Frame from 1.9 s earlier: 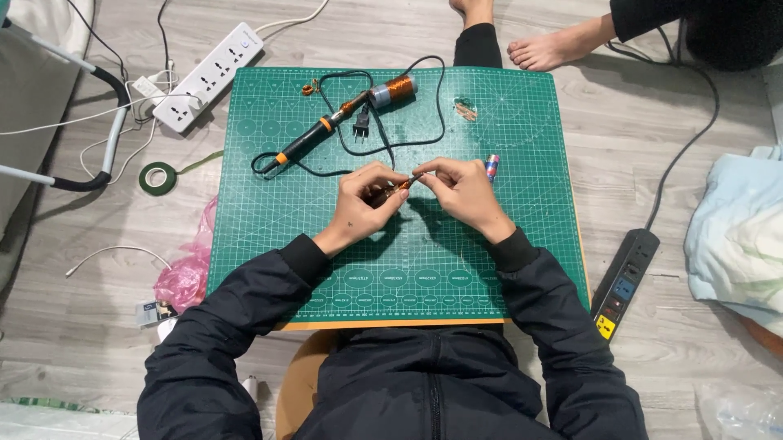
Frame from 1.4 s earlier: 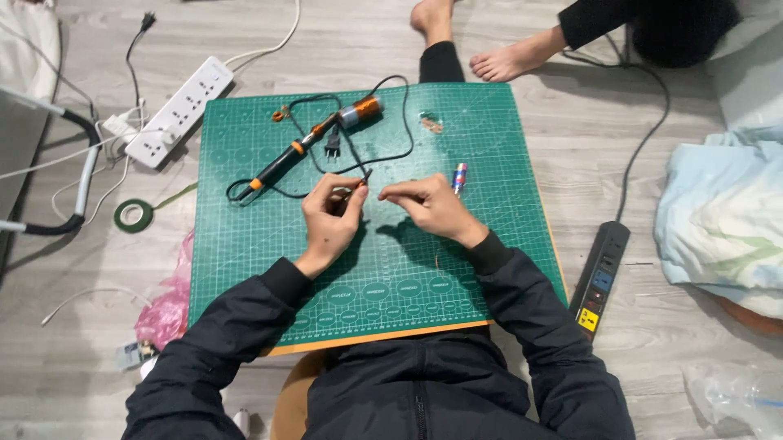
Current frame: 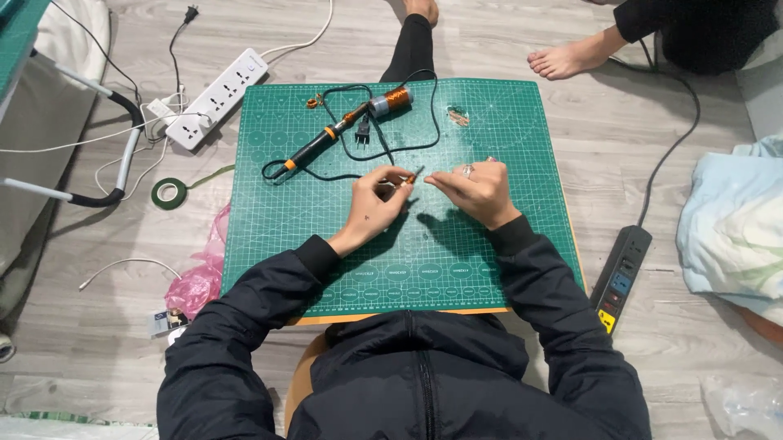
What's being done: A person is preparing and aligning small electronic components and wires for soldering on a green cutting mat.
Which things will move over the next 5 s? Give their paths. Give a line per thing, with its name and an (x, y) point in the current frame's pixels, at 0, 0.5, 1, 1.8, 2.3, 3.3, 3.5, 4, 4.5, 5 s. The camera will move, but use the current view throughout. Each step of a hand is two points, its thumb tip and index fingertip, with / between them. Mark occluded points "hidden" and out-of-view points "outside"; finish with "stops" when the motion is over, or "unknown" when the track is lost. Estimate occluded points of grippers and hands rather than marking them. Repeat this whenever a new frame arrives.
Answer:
small copper-wound component with dark tip: (405, 182) (395, 173) (415, 201) (413, 186) (404, 176) (402, 176) (398, 171) (421, 206) (422, 204) (394, 173)
left hand: (406, 187)/(412, 175) (399, 175)/(400, 165) (423, 201)/(430, 192) (416, 188)/(420, 181) (404, 176)/(408, 169) (403, 179)/(407, 169) (399, 173)/(401, 163) (422, 206)/(427, 199) (425, 206)/(429, 198) (394, 172)/(399, 163)
right hand: (434, 173)/(433, 176) (433, 182)/(417, 183) (432, 180)/(426, 173) (433, 180)/(431, 179) (440, 175)/(423, 178) (434, 178)/(430, 178) (435, 178)/(429, 182) (432, 174)/(431, 173) (435, 174)/(449, 178) (441, 178)/(427, 181)

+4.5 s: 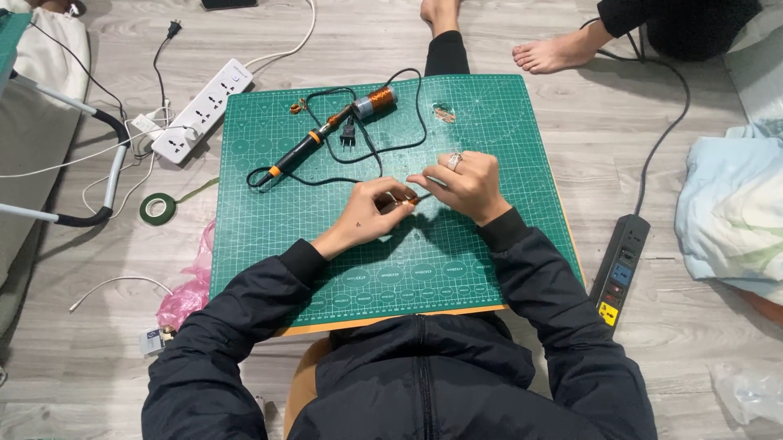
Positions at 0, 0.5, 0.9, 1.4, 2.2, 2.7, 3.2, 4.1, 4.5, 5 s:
small copper-wound component with dark tip: (405, 203) (375, 173) (411, 209) (415, 209) (380, 172) (416, 208) (412, 201) (415, 203) (417, 210) (382, 177)
left hand: (409, 205)/(412, 197) (376, 173)/(380, 163) (415, 212)/(421, 203) (417, 214)/(420, 202) (379, 171)/(381, 162) (415, 213)/(408, 184) (410, 205)/(414, 197) (414, 207)/(418, 198) (418, 213)/(419, 202) (382, 174)/(383, 170)
right hand: (415, 172)/(430, 176) (423, 176)/(409, 180) (416, 175)/(427, 175) (416, 170)/(439, 174) (415, 184)/(402, 185) (421, 175)/(424, 174) (424, 175)/(425, 174) (418, 177)/(428, 177) (421, 179)/(448, 180) (419, 181)/(416, 180)

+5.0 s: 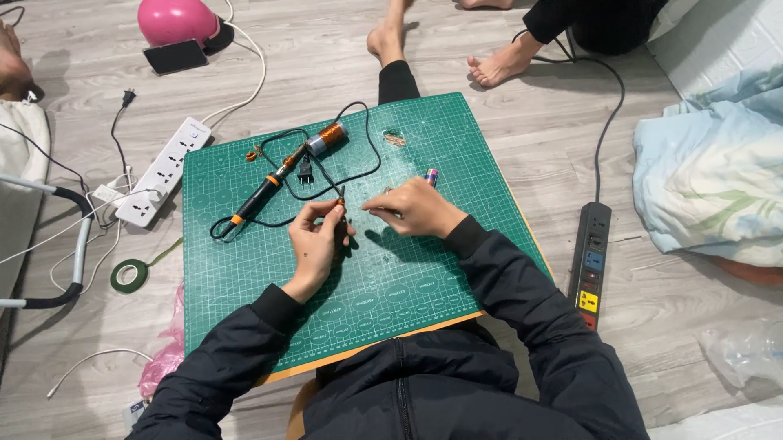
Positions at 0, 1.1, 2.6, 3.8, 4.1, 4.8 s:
small copper-wound component with dark tip: (339, 209) (370, 225) (341, 212) (370, 237) (356, 225) (364, 229)
left hand: (338, 207)/(339, 202) (371, 228)/(371, 220) (343, 213)/(345, 203) (378, 240)/(365, 207) (363, 220)/(365, 216) (369, 232)/(367, 219)

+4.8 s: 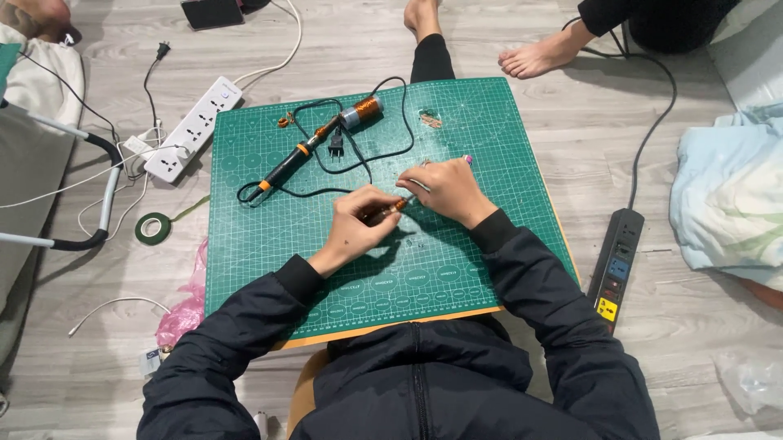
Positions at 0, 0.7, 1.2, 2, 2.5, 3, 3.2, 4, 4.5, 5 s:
small copper-wound component with dark tip: (393, 209) (387, 202) (370, 188) (398, 212) (374, 187) (397, 206) (403, 215) (399, 212) (367, 185) (401, 213)
left hand: (397, 213)/(397, 198) (392, 205)/(394, 196) (371, 191)/(371, 179) (404, 221)/(402, 206) (374, 188)/(374, 182) (399, 209)/(399, 200) (404, 219)/(406, 208) (405, 223)/(406, 202) (373, 188)/(367, 176) (406, 221)/(404, 204)
right hand: (401, 178)/(405, 178) (402, 184)/(431, 195) (405, 199)/(399, 198) (404, 186)/(415, 188) (402, 191)/(395, 193) (401, 190)/(404, 187) (401, 190)/(411, 189) (405, 186)/(420, 194) (403, 180)/(404, 184) (405, 190)/(403, 190)

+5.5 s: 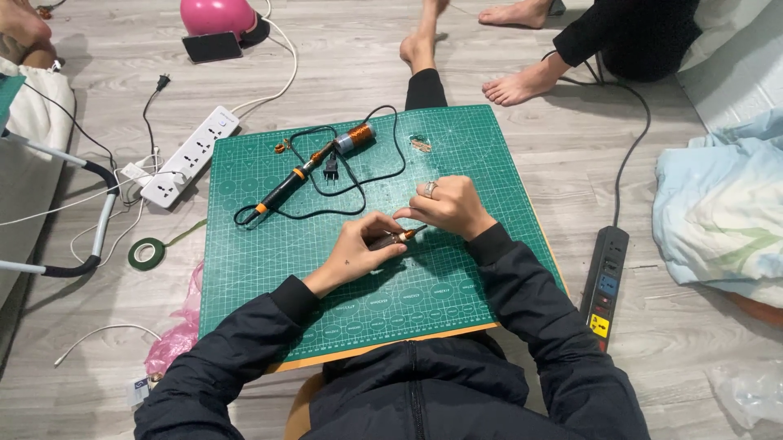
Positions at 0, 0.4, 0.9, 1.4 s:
small copper-wound component with dark tip: (399, 237) (392, 228) (360, 200) (393, 233)
left hand: (403, 249)/(400, 227) (395, 235)/(396, 219) (362, 204)/(358, 190) (395, 248)/(400, 229)
right hand: (396, 207)/(423, 206) (398, 205)/(423, 208) (395, 205)/(396, 210) (393, 205)/(405, 204)

